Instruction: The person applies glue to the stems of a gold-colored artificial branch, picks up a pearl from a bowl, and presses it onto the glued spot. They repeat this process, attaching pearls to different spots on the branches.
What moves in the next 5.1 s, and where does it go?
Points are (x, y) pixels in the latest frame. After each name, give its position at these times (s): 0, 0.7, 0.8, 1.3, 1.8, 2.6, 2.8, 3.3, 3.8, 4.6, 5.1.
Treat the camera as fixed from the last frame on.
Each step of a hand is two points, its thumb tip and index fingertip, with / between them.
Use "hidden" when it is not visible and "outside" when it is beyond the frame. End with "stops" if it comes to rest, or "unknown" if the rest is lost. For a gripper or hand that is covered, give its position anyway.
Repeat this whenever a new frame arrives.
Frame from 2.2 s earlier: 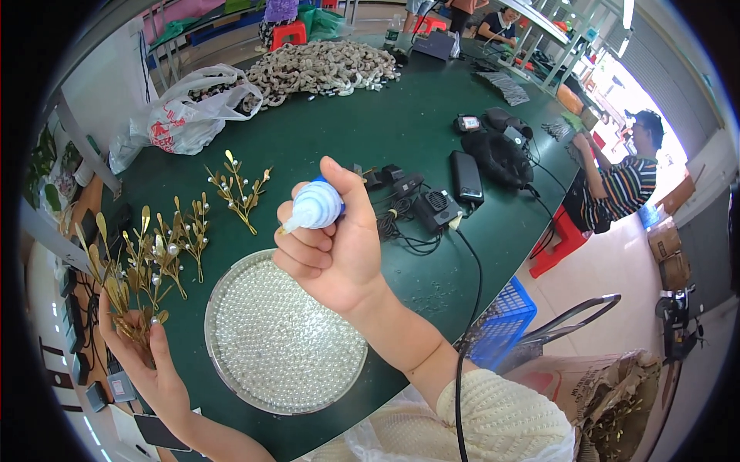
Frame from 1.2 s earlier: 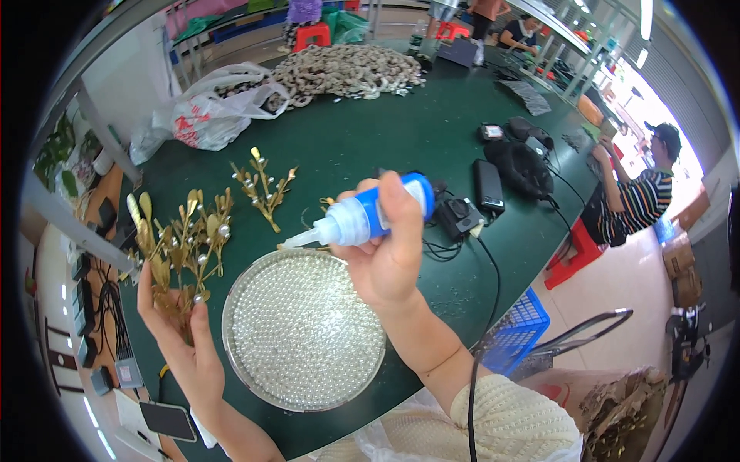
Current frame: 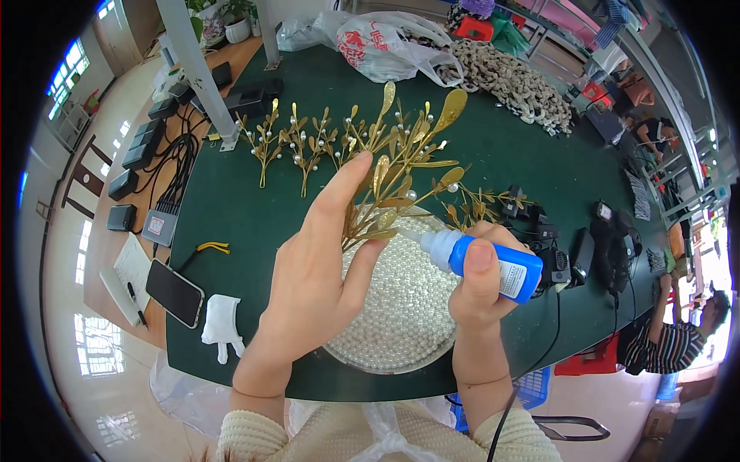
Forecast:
blue glue bottle with white nozzle: (481, 261) (481, 266) (481, 265) (481, 264) (502, 249) (493, 298) (499, 299) (517, 302) stops
gold leafy branch with pearls: (393, 173) (392, 173) (392, 173) (391, 173) (325, 165) (364, 154) (380, 156) (410, 154) (397, 164) (399, 177) (389, 171)
right hand: (463, 241)/(465, 256) (453, 245)/(463, 253) (455, 247)/(465, 255) (457, 246)/(462, 254) (530, 248)/(518, 260) (495, 311)/(507, 305) (498, 311)/(509, 305) (507, 309)/(517, 305) (502, 309)/(529, 298) (450, 238)/(466, 214) (410, 235)/(416, 212)

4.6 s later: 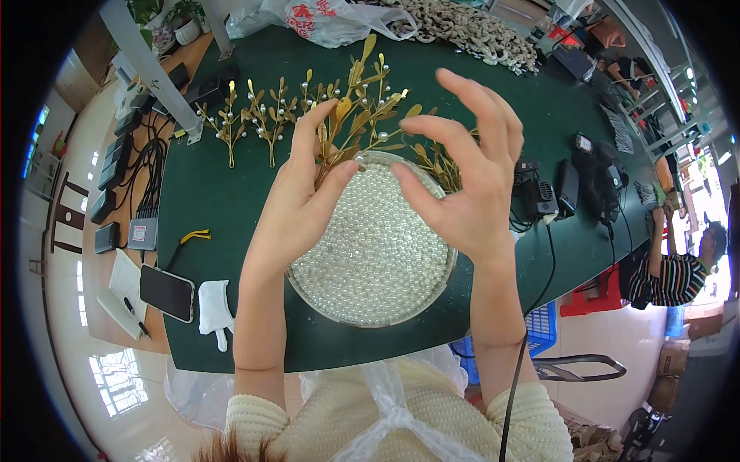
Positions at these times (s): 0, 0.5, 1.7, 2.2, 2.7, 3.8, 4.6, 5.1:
gold leafy branch with pearls: (351, 118) (340, 114) (343, 122) (344, 120) (340, 124) (298, 111) (196, 246) (139, 345)
left hand: (349, 163)/(333, 109) (336, 164)/(320, 107) (338, 169)/(326, 114) (340, 168)/(326, 115) (342, 169)/(325, 117) (291, 153)/(263, 99) (228, 313)/(168, 225) (172, 377)/(129, 343)
right hand: (413, 166)/(421, 135) (373, 172)/(372, 145) (365, 175)/(367, 162) (366, 172)/(370, 162) (365, 171)/(372, 163) (650, 239)/(673, 209) (457, 266)/(458, 247) (430, 266)/(422, 253)

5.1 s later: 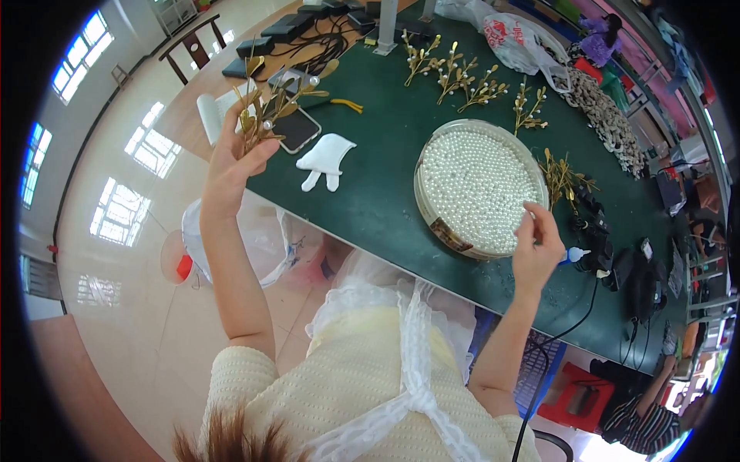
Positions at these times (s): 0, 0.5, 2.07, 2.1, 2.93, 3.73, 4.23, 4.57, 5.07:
blue glue bottle with white nozzle: (570, 256) (570, 256) (613, 235) (621, 225) (632, 149) (607, 148) (602, 150) (603, 150) (596, 150)
gold leafy branch with pearls: (274, 102) (284, 125) (534, 125) (537, 119) (551, 88) (558, 106) stops
left hand: (275, 143)/(257, 99) (281, 162)/(264, 121) (514, 147)/(520, 135) (518, 143)/(525, 133) (534, 112)/(541, 100) (535, 123)/(539, 88) (536, 127)/(545, 87) (537, 127)/(545, 85) (539, 121)/(542, 84)
right hand: (527, 218)/(528, 205) (353, 175)/(351, 163) (609, 234)/(609, 227) (619, 226)/(617, 217) (638, 168)/(620, 165) (606, 152)/(602, 167) (593, 150)/(601, 170) (592, 150)/(602, 169) (588, 149)/(597, 174)

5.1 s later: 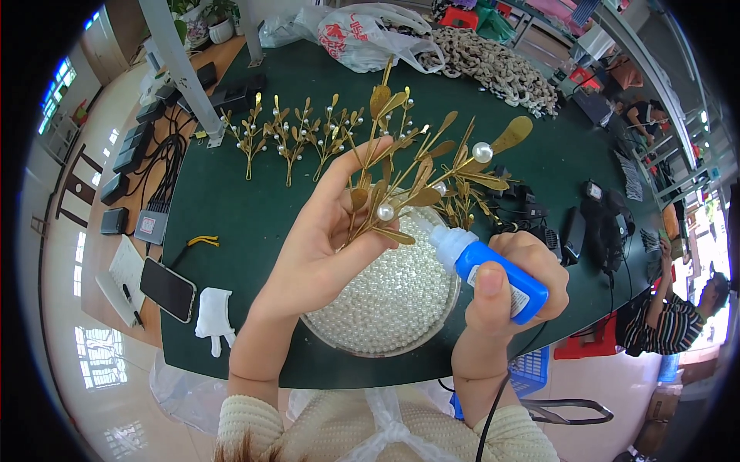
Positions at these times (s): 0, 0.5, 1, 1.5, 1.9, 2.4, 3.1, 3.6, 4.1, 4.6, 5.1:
blue glue bottle with white nozzle: (491, 271) (496, 276) (605, 246) (518, 249) (503, 259) (506, 261) stops
gold leafy branch with pearls: (417, 173) (423, 177) (390, 141) (190, 115) (171, 119) (174, 112) (180, 109) (178, 116) (188, 107) (190, 110) (324, 125)
left hand: (387, 241)/(382, 142) (389, 244)/(388, 144) (355, 228)/(354, 122) (199, 174)/(206, 148) (170, 170)/(178, 144) (168, 173)/(173, 145) (179, 176)/(173, 132) (185, 178)/(173, 129) (181, 176)/(173, 125) (190, 175)/(186, 126) (313, 188)/(296, 104)
right hand: (479, 263)/(503, 275) (482, 265)/(505, 276) (634, 258)/(594, 248) (500, 259)/(511, 252) (489, 261)/(502, 259) (488, 264)/(512, 253) (491, 263)/(530, 247) (493, 263)/(534, 246) (417, 271)/(421, 258) (392, 274)/(394, 268) (400, 271)/(402, 268)

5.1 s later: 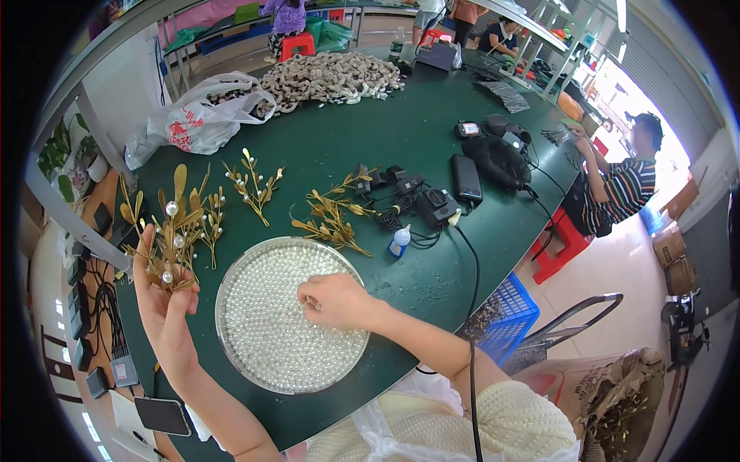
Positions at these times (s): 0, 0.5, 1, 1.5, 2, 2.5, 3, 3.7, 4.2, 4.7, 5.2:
gold leafy branch with pearls: (169, 237) (132, 246) (124, 250) (133, 250) (128, 251) (142, 242) (143, 239) (127, 246) (171, 241) (177, 226) (235, 226)
left hand: (182, 286)/(147, 231) (148, 290)/(117, 246) (140, 294)/(109, 257) (147, 291)/(115, 251) (146, 298)/(112, 253) (160, 287)/(129, 241) (160, 286)/(130, 241) (144, 295)/(111, 248) (176, 287)/(141, 237) (193, 279)/(154, 228) (245, 282)/(200, 226)
right hand: (310, 307)/(310, 303) (259, 293)/(255, 291) (258, 299)/(255, 291) (265, 298)/(279, 293) (243, 285)/(267, 283) (249, 296)/(270, 292) (259, 292)/(273, 287) (277, 291)/(272, 284) (304, 275)/(298, 272) (287, 231)/(280, 218) (301, 221)/(288, 223)

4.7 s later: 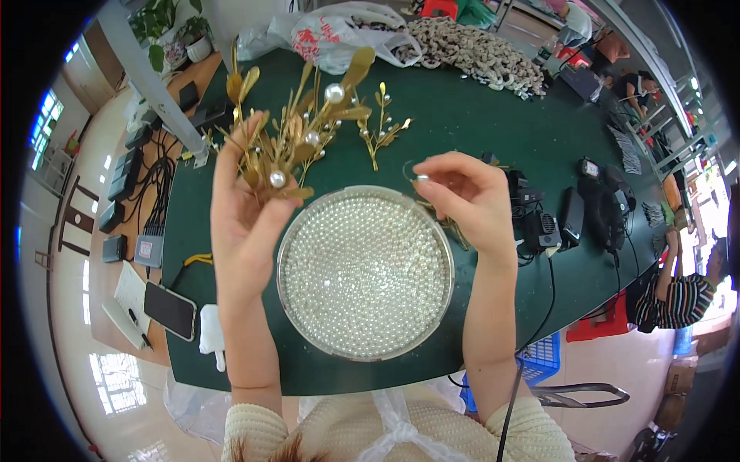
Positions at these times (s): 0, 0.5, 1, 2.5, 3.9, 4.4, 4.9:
gold leafy branch with pearls: (295, 133) (374, 166) (381, 173) (365, 156) (381, 173) (379, 173) (377, 185)
white pearl bead: (423, 178) (447, 197) (434, 198) (427, 196) hidden (379, 222) hidden
left hand: (291, 203)/(260, 124) (359, 234)/(325, 145) (365, 235)/(329, 147) (352, 226)/(351, 155) (362, 237)/(335, 150) (362, 236)/(335, 148) (360, 247)/(337, 148)
right hand: (416, 194)/(414, 176) (457, 198)/(438, 191) (443, 207)/(429, 182) (425, 210)/(430, 183) (395, 206)/(392, 199) (387, 212)/(387, 196) (383, 232)/(382, 197)

